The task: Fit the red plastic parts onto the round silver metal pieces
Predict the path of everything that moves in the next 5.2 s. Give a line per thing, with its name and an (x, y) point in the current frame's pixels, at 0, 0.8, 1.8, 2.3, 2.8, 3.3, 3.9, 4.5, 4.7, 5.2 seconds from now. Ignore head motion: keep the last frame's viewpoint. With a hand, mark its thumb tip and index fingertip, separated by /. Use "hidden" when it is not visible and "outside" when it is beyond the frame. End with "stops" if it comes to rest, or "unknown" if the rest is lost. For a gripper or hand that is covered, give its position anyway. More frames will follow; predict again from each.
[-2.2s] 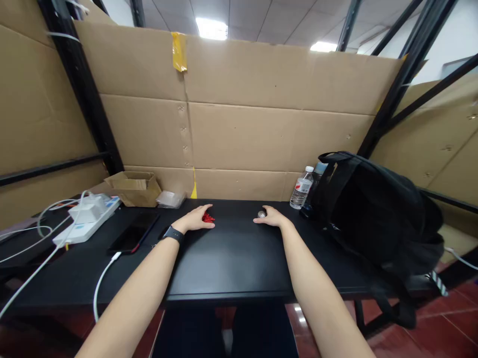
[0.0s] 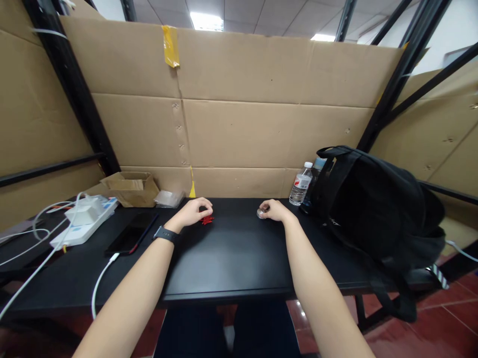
round silver metal disc: (261, 213) (256, 206) (226, 204) (224, 205) (226, 205) (226, 207) (226, 211) (227, 213) (235, 217) (234, 217)
small red plastic part: hidden (205, 215) (216, 208) (222, 205) (225, 207) (229, 209) (230, 211) (232, 213) (238, 213) (237, 212)
left hand: (213, 212)/(212, 214) (210, 219)/(209, 221) (224, 206)/(224, 207) (223, 207)/(224, 207) (225, 206)/(226, 207) (226, 208)/(230, 208) (231, 219)/(230, 208) (229, 221)/(229, 207) (229, 224)/(228, 222) (232, 230)/(235, 230)
right hand: (262, 217)/(260, 210) (257, 210)/(257, 204) (226, 213)/(228, 201) (225, 213)/(227, 206) (228, 209)/(229, 209) (230, 211)/(230, 212) (234, 212)/(232, 214) (238, 213)/(237, 213) (240, 213)/(238, 214) (256, 215)/(255, 206)

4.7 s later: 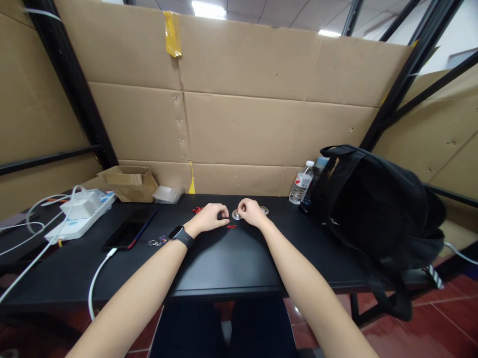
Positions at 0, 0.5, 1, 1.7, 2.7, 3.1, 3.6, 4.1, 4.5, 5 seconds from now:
round silver metal disc: hidden hidden (261, 211) (233, 201) (229, 201) (229, 202) (226, 206) (235, 224) (239, 226) (239, 226)
small red plastic part: (232, 228) (233, 227) (232, 227) (228, 205) (226, 201) (227, 202) (229, 206) (236, 219) (241, 222) (241, 222)
left hand: (229, 222)/(228, 219) (232, 227)/(236, 228) (232, 223)/(232, 226) (229, 206)/(230, 207) (227, 203)/(227, 203) (226, 203)/(226, 203) (223, 202)/(228, 201) (219, 206)/(224, 204) (208, 212)/(209, 211) (209, 218)/(210, 221)
right hand: (240, 210)/(239, 212) (256, 213)/(256, 204) (261, 216)/(259, 206) (233, 211)/(233, 197) (228, 210)/(231, 196) (228, 210)/(233, 200) (232, 209)/(232, 211) (240, 218)/(239, 220) (243, 217)/(240, 218) (251, 209)/(246, 207)

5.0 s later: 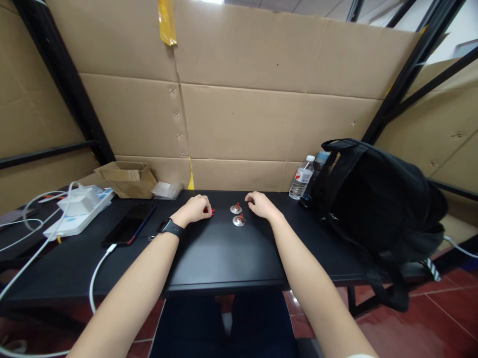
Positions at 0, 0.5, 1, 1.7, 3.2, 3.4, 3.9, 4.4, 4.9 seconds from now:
round silver metal disc: (236, 210) (236, 210) (236, 210) (236, 210) (236, 210) (236, 210) (230, 213) (223, 219) (224, 219)
small red plastic part: (238, 206) (238, 206) (238, 206) (238, 206) hidden hidden (230, 208) (221, 215) (223, 209)
small clear plastic bag: hidden hidden hidden (162, 189) (231, 198) stops
left hand: (209, 214)/(210, 216) (206, 202)/(207, 200) (210, 201)/(215, 196) (164, 189)/(161, 190) (225, 206)/(228, 206) (230, 206)/(229, 204) (228, 208)/(226, 208) (222, 217)/(223, 219) (222, 214)/(220, 218)
right hand: (251, 204)/(246, 202) (257, 208)/(254, 203) (247, 209)/(240, 208) (248, 212)/(242, 211) (236, 203)/(233, 206) (236, 202)/(231, 204) (235, 206)/(230, 206) (242, 221)/(239, 220) (241, 220)/(237, 221)

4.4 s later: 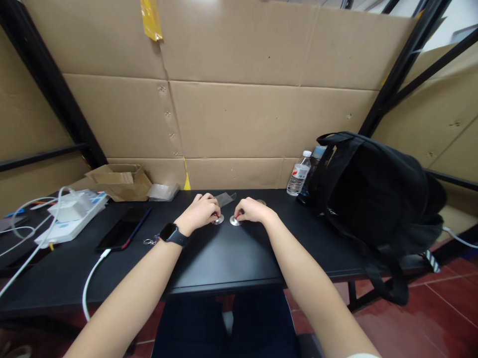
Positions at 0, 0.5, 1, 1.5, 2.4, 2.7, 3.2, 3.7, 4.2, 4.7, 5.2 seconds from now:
round silver metal disc: (218, 219) (219, 219) (222, 215) (221, 197) hidden hidden hidden hidden hidden hidden hidden
round silver metal disc: (235, 221) (234, 220) (235, 217) (231, 192) (227, 199) (233, 193) (248, 185) (245, 209) (240, 213) hidden hidden
small red plastic part: (217, 215) (219, 208) (221, 202) (223, 196) hidden hidden hidden hidden hidden hidden hidden
small red plastic part: (237, 216) (236, 216) (236, 211) (228, 192) (225, 198) (228, 193) (243, 184) (248, 206) (242, 209) hidden hidden
small clear plastic bag: (225, 199) (225, 199) (225, 199) (225, 199) (222, 203) (224, 200) (232, 205) stops
left hand: (219, 216)/(219, 219) (218, 214)/(217, 218) (219, 211)/(219, 214) (219, 196)/(221, 198) (223, 199)/(223, 200) (227, 203)/(225, 194) (235, 221)/(239, 213) (232, 224)/(240, 218) (230, 226)/(240, 221) (228, 227)/(239, 222) (217, 213)/(226, 207)
right hand: (239, 220)/(235, 219) (238, 219)/(234, 220) (241, 215)/(233, 214) (232, 194)/(234, 189) (228, 199)/(225, 192) (235, 193)/(232, 185) (249, 183)/(248, 177) (247, 216)/(240, 205) (243, 219)/(238, 208) (236, 210)/(238, 201) (240, 201)/(235, 201)

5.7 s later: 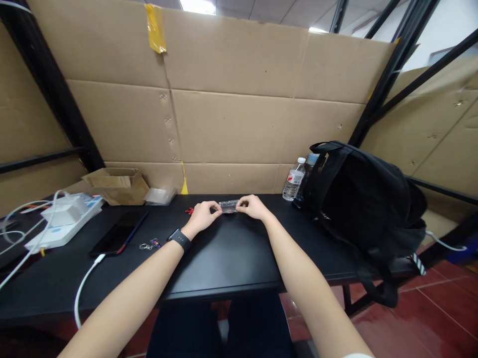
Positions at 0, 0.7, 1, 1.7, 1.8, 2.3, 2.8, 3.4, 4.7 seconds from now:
round silver metal disc: hidden hidden hidden hidden hidden hidden hidden (254, 209) (232, 203)
small clear plastic bag: (229, 207) (229, 212) (227, 213) (232, 218) (233, 217) (215, 199) (197, 196) (190, 196) (190, 196)
left hand: (221, 212)/(221, 213) (223, 213)/(225, 213) (225, 219)/(225, 215) (228, 220)/(233, 217) (230, 225)/(235, 221) (218, 207)/(218, 205) (197, 200)/(199, 199) (206, 216)/(206, 215) (217, 207)/(217, 203)
right hand: (237, 209)/(237, 209) (239, 216)/(231, 212) (234, 214)/(230, 213) (237, 213)/(234, 208) (237, 213)/(235, 207) (242, 208)/(241, 204) (248, 208)/(247, 203) (255, 214)/(252, 204) (232, 211)/(230, 198)

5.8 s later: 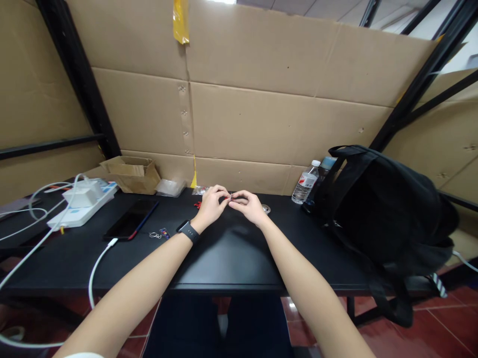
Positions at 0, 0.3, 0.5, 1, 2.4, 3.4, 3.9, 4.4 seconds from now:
round silver metal disc: (232, 198) (235, 201) (234, 203) (235, 208) (240, 218) stops
small red plastic part: (229, 198) (232, 200) (233, 202) hidden (242, 214) stops
left hand: (229, 198)/(230, 200) (231, 199)/(231, 201) (232, 200)/(232, 202) (235, 206)/(237, 205) (175, 181)/(173, 168) (206, 205)/(210, 205) (202, 214)/(203, 215) (201, 215)/(203, 214)
right hand: (230, 205)/(234, 198) (237, 196)/(232, 204) (233, 204)/(232, 204) (239, 209)/(236, 211) (246, 215)/(243, 217) (263, 211)/(259, 207) stops

